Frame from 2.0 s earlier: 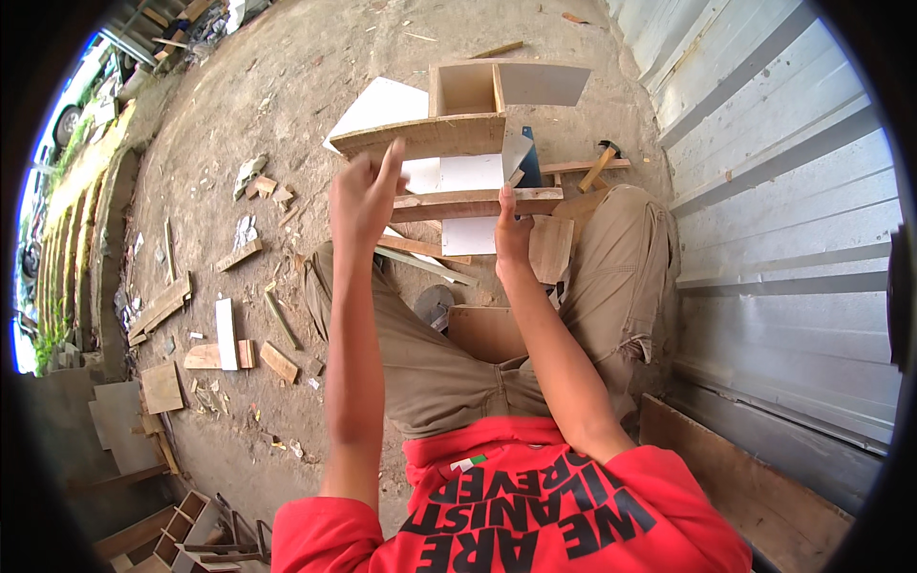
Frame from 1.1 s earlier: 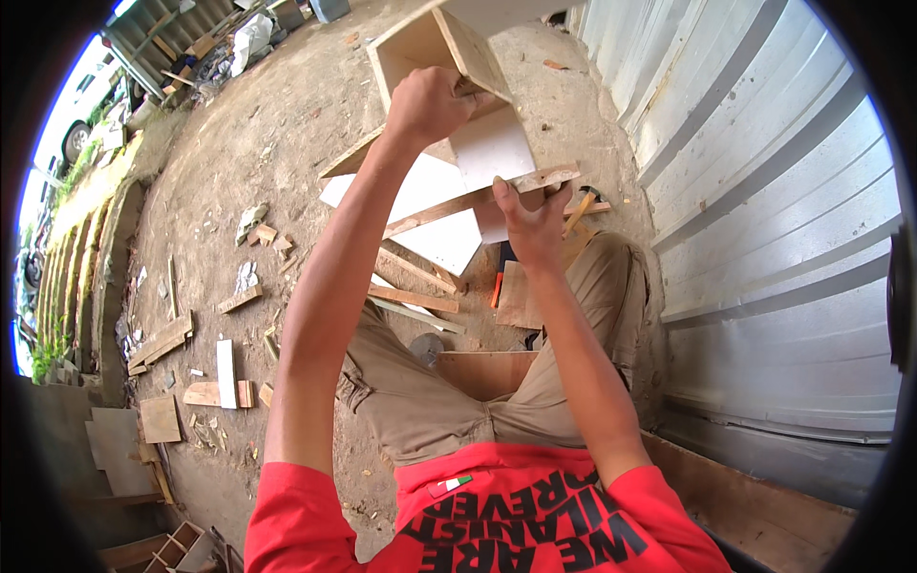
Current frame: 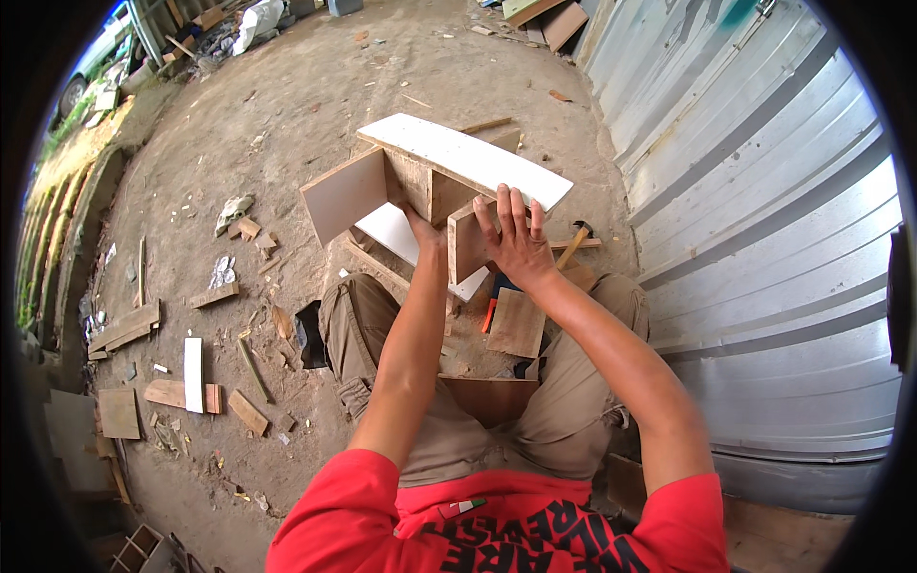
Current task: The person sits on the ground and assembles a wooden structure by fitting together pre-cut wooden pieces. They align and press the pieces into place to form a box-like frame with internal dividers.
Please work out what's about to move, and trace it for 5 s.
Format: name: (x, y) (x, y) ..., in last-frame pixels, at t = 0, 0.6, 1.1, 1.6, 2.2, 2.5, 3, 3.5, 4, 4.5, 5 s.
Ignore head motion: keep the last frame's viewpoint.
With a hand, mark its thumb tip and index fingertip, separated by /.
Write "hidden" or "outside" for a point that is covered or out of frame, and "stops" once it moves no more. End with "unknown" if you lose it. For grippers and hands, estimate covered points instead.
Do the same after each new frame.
wooden shelf structure with white panels: (437, 186) (423, 208) (423, 209) (423, 203) (423, 207) stops
left hand: (392, 199)/(418, 178) (432, 230)/(442, 238) (452, 263)/(455, 236) (456, 266)/(460, 239) (450, 265)/(451, 237) (462, 259)/(452, 236) (467, 264)/(458, 246) (471, 263)/(459, 244) (473, 269)/(458, 247) (470, 264)/(454, 241) (463, 266)/(446, 242)
right hand: (496, 226)/(480, 197) (467, 260)/(459, 234) (463, 281)/(485, 222) (516, 205)/(521, 212) (519, 211)/(520, 213) (509, 220)/(509, 219) (512, 227)/(508, 222) (510, 218)/(505, 216) (509, 215)/(497, 220) (538, 209)/(515, 216) (558, 215)/(529, 223)

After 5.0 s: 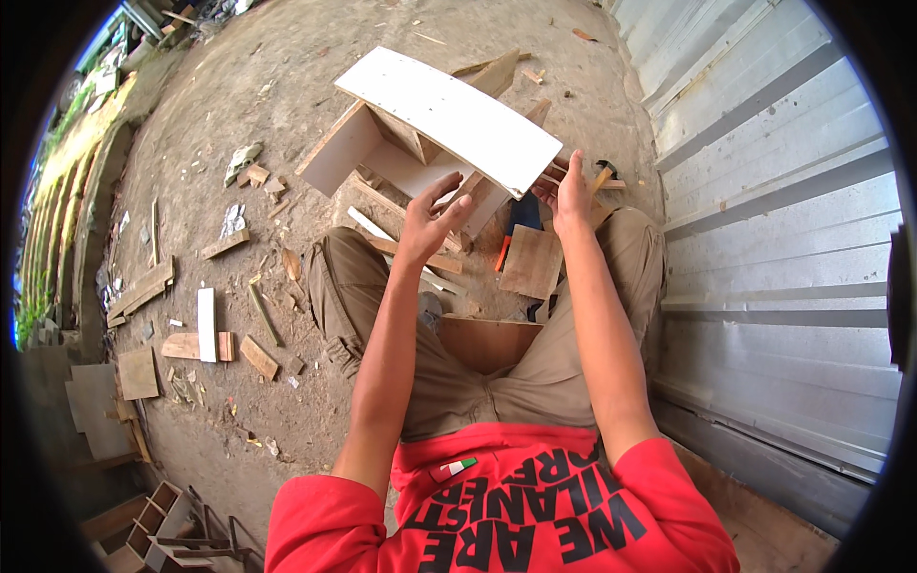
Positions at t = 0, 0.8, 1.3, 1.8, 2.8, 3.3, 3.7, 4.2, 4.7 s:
square brown wooden board: (532, 262) (538, 261) (541, 238) (642, 170) (413, 279) (459, 281) (491, 259) (509, 244) (527, 247)
left hand: (471, 198)/(456, 174) (415, 196)/(430, 188) (413, 202)/(420, 195) (477, 186)/(478, 163) (385, 241)/(410, 221) (416, 245)/(447, 224) (450, 216)/(471, 201) (469, 206)/(479, 195) (494, 214)/(490, 198)
right hand: (579, 150)/(549, 158) (541, 285)/(565, 277) (554, 246)/(560, 247) (669, 219)/(651, 217) (573, 105)/(584, 112) (533, 101)/(543, 113) (544, 88)/(555, 96) (551, 88)/(562, 94) (552, 88)/(572, 92)

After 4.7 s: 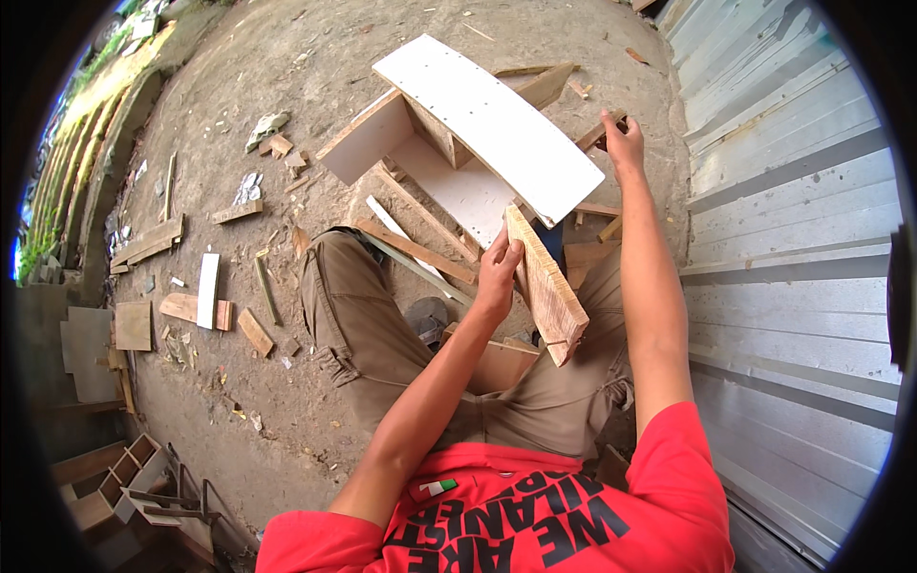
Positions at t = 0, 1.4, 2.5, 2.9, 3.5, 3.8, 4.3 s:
square brown wooden board: (546, 284) (473, 206) (494, 198) (491, 197) (493, 198) stops
left hand: (516, 238)/(515, 216) (419, 158)/(432, 161) (472, 160)/(439, 146) stops

